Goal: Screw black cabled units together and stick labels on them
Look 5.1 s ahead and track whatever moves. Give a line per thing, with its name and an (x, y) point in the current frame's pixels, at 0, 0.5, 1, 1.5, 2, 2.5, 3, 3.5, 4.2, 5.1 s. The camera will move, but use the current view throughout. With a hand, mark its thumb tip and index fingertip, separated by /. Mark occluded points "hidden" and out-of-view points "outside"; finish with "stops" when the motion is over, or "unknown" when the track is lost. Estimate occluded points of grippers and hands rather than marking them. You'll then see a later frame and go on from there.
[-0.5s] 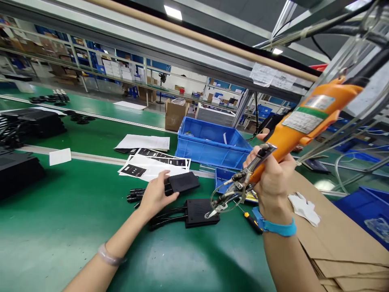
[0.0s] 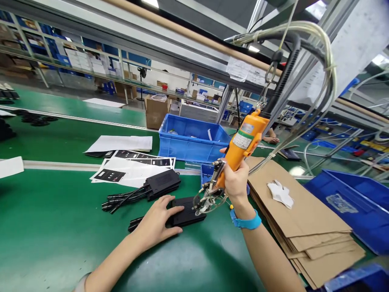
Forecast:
orange electric screwdriver: (241, 146) (238, 151) (261, 130) (227, 138) (226, 143) (244, 113) (204, 137) (200, 139) (224, 135) (223, 155)
left hand: (179, 229)/(183, 208) (177, 225)/(183, 208) (176, 229)/(183, 208) (174, 227)/(183, 209) (173, 228)/(183, 209) (180, 224)/(189, 206) (183, 222)/(190, 206) (183, 224)/(190, 206) (184, 221)/(185, 204) (183, 219)/(187, 203)
right hand: (221, 159)/(221, 152) (216, 166)/(220, 161) (243, 146)/(234, 140) (227, 146)/(213, 143) (226, 150)/(213, 151) (245, 127)/(222, 119) (202, 144)/(192, 143) (198, 149)/(189, 150) (223, 147)/(206, 142) (201, 170)/(205, 163)

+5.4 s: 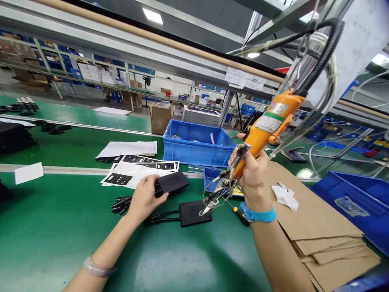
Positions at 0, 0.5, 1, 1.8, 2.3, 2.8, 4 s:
orange electric screwdriver: (264, 130) (239, 156) (239, 161) (235, 142) (230, 151) (241, 144) (205, 156)
left hand: (165, 191)/(162, 179) (187, 227)/(191, 211) (185, 225)/(191, 211) (183, 225)/(192, 211) (183, 225)/(191, 211) (186, 227)/(195, 211) (188, 224)/(197, 212)
right hand: (240, 146)/(241, 136) (222, 169)/(224, 162) (221, 174)/(223, 169) (235, 149)/(222, 146) (230, 158)/(218, 158) (240, 152)/(223, 146) (205, 161)/(196, 160)

